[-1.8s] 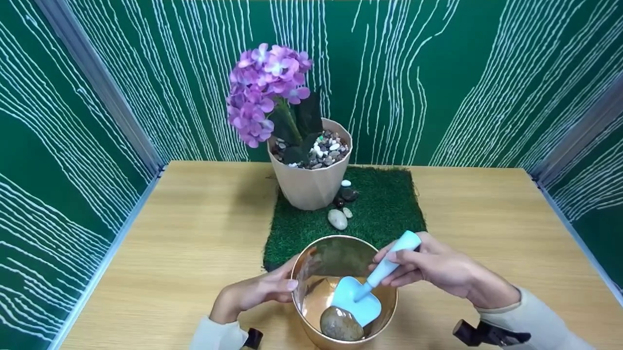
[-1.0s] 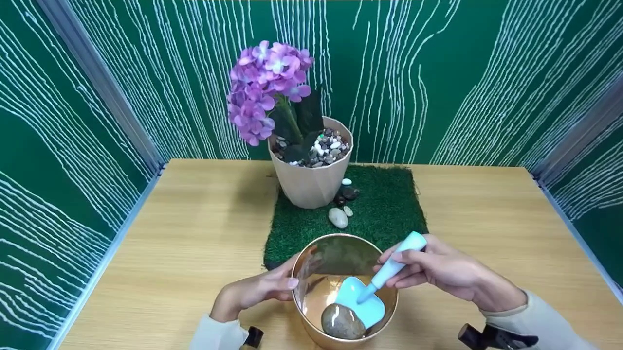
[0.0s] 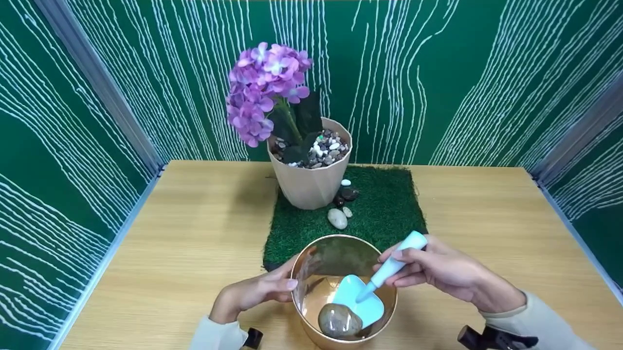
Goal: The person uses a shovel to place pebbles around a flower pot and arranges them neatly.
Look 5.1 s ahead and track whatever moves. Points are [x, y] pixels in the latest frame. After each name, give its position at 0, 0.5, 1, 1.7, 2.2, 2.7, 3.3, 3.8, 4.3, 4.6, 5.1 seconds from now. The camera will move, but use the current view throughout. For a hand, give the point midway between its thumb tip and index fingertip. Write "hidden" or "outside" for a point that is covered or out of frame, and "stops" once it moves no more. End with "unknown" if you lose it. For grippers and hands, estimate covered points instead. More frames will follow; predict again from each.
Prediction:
light blue shovel: [371, 287] [372, 284] [375, 271] [391, 232] [400, 209] [388, 210] [373, 215] [364, 219] [360, 218] [358, 219] [354, 221]
large brown oval pebble: [340, 320] [338, 316] [341, 298] [355, 248] [363, 218] [354, 217] [338, 219] [331, 221] [327, 218] stops
right hand: [398, 258] [397, 256] [405, 241] [427, 205] [435, 189] [423, 191] [403, 202] [392, 206] [389, 208] [387, 209] [382, 210]

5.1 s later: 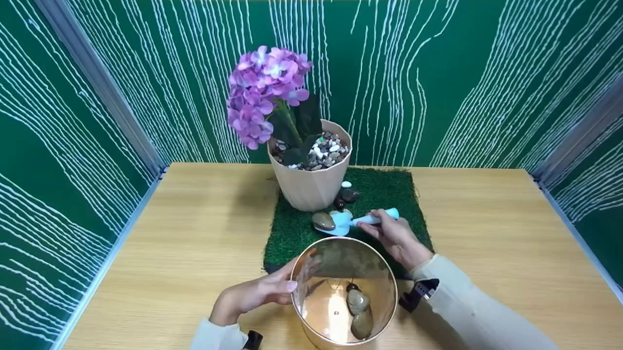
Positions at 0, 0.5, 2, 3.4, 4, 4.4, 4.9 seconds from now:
light blue shovel: [354, 223] [351, 225] [367, 223] [379, 236] [372, 256] [371, 263] [365, 275]
right hand: [382, 212] [378, 214] [398, 211] [416, 214] [403, 232] [397, 242] [380, 270]

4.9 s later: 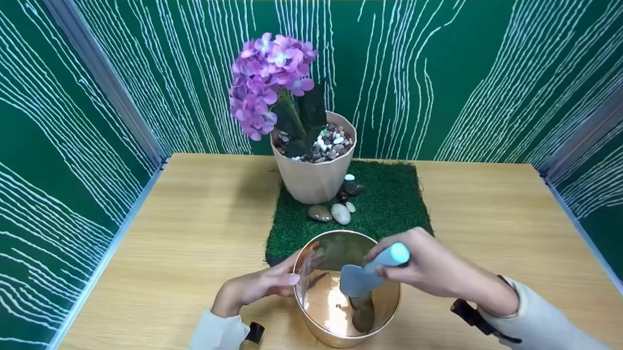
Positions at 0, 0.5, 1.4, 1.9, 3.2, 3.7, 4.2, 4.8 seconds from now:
light blue shovel: [369, 269] [365, 285] [360, 300] [355, 299] [353, 304] [352, 300] [354, 295] [364, 286]
round olive-brown pebble: [363, 317] [363, 317] [353, 330] [348, 331] [343, 333] [341, 332] [340, 330] [340, 326]
right hand: [384, 265] [376, 286] [372, 300] [366, 297] [364, 301] [363, 291] [371, 275] [387, 261]

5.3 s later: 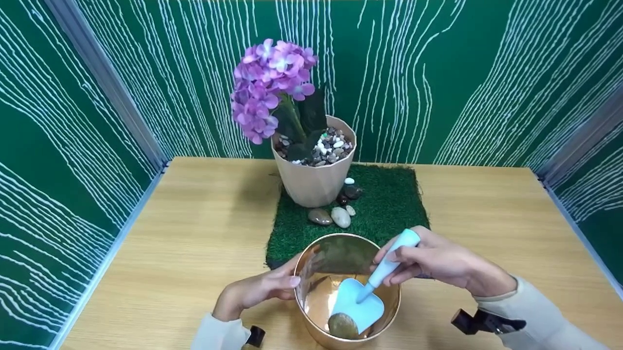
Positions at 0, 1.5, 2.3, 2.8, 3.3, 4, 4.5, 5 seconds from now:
light blue shovel: [369, 287] [382, 262] [401, 222] [408, 207] [405, 205] [397, 208] [397, 202] [406, 196]
round olive-brown pebble: [343, 326] [352, 290] [368, 239] [376, 216] [373, 205] [362, 206] stops
right hand: [394, 259] [410, 234] [436, 199] [443, 189] [438, 193] [425, 198] [422, 194] [430, 189]

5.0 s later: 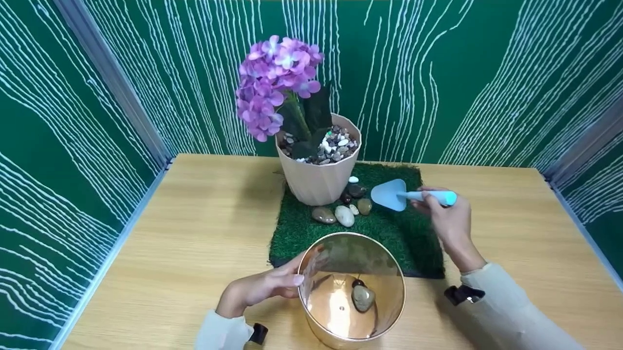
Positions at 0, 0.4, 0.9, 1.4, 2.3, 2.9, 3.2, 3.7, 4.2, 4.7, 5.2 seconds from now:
light blue shovel: [411, 195] [415, 199] [410, 215] [400, 244] [378, 268] [369, 278] [364, 283] [366, 297] [360, 307] [355, 304] [355, 298]
grey-beige pebble: [363, 297] [363, 297] [363, 297] [363, 297] [363, 297] [363, 297] [362, 301] [359, 327] [354, 335] [348, 337] [343, 334]
right hand: [436, 189] [450, 187] [451, 201] [434, 227] [390, 264] [379, 280] [374, 288] [374, 299] [370, 306] [367, 302] [367, 290]

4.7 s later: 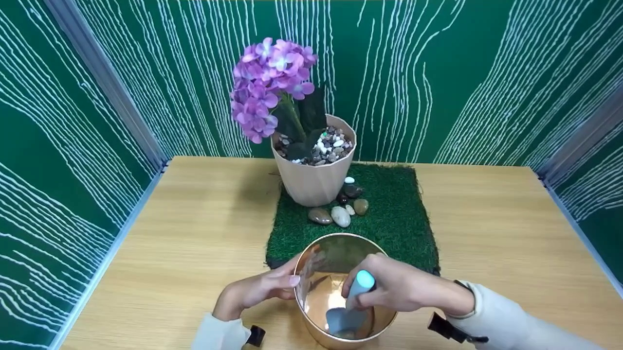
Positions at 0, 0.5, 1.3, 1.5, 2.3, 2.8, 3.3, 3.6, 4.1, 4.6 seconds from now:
light blue shovel: [351, 303] [351, 298] [358, 291] [364, 289] [370, 286] [381, 267] [393, 247] [397, 236] [406, 220] [416, 198]
grey-beige pebble: [345, 336] [340, 334] [336, 327] [338, 326] [339, 322] [347, 296] [355, 273] [359, 259] [368, 237] [377, 206]
right hand: [363, 302] [363, 289] [378, 266] [386, 263] [397, 257] [410, 239] [426, 219] [431, 211] [443, 196] [453, 181]

